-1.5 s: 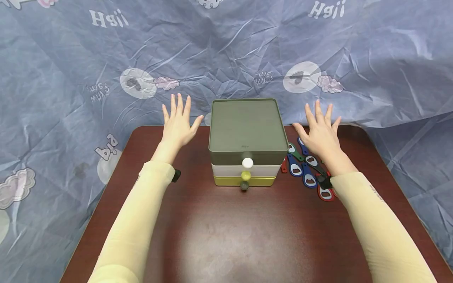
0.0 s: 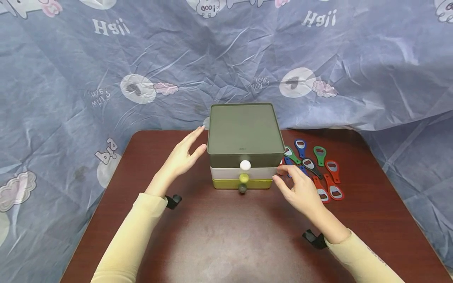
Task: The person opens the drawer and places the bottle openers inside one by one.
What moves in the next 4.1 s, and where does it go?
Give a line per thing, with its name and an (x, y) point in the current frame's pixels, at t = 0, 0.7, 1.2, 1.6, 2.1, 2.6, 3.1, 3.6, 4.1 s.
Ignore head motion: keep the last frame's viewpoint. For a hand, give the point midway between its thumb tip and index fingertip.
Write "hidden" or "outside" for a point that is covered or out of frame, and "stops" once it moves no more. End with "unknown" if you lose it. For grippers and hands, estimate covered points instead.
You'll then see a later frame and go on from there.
dark green drawer with white knob: (246, 161) (246, 161) (246, 161) (246, 165) (248, 179) stops
right hand: (281, 174) (249, 171) (249, 166) (250, 169) (252, 192) (253, 199) (298, 196) (342, 177) (341, 185)

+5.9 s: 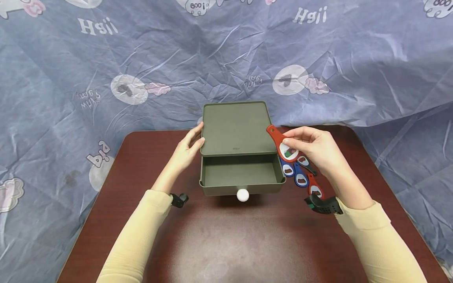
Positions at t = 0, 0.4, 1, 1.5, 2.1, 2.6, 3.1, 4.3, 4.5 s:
red bottle opener: (283, 145) (257, 165) (247, 174) (249, 179) stops
red bottle opener: (314, 188) (314, 188) (314, 188) (314, 188) (314, 188) (314, 188) (314, 186) (316, 169) (312, 156)
right hand: (287, 140) (261, 159) (252, 169) (254, 172) (300, 143) (317, 166) (317, 181) (320, 162) (317, 150)

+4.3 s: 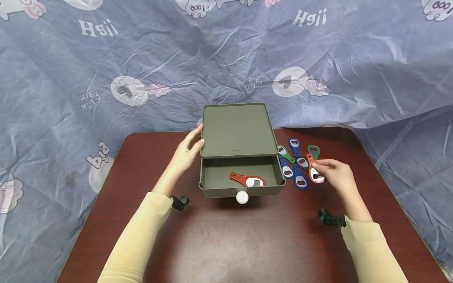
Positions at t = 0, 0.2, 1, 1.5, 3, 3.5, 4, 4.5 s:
red bottle opener: (315, 171) (311, 158) (257, 157) (231, 177) (231, 185) stops
right hand: (320, 164) (317, 152) (259, 152) (236, 174) (301, 142) (307, 161) (305, 174) (303, 177)

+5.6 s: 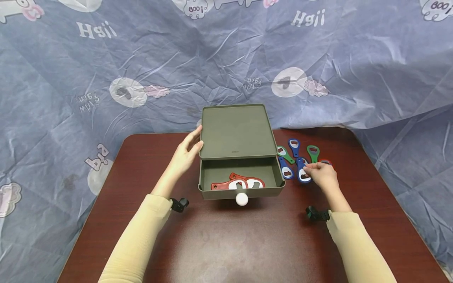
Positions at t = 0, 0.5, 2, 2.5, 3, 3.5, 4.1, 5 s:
blue bottle opener: (303, 172) (306, 147) (249, 175) stops
right hand: (310, 168) (313, 143) (254, 171) (254, 171) (256, 168) (258, 195) (245, 217) (247, 199)

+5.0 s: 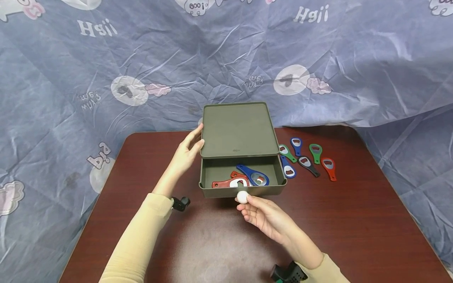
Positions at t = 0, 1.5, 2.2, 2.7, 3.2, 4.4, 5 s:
dark green drawer with white knob: (243, 184) (240, 163) stops
white drawer with yellow knob: hidden (237, 174) (239, 175) (239, 175) (239, 178) (241, 193) (241, 193)
right hand: (248, 199) (245, 168) (245, 182) (245, 179) (245, 182) (246, 209) (250, 212)

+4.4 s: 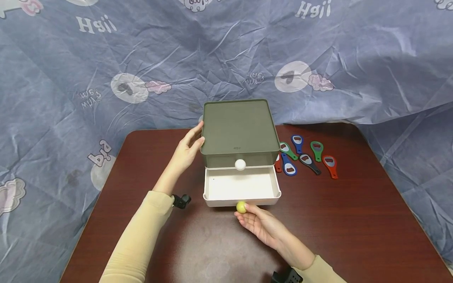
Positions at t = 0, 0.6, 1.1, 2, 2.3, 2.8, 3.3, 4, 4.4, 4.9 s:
blue bottle opener: (288, 166) (288, 166) (288, 166) (288, 166) (288, 166) (288, 165) (287, 166) (300, 155) (296, 155) (258, 178)
right hand: (247, 207) (251, 210) (285, 204) (300, 160) (296, 161) (292, 163) (294, 164) (304, 149) (300, 151) (263, 176)

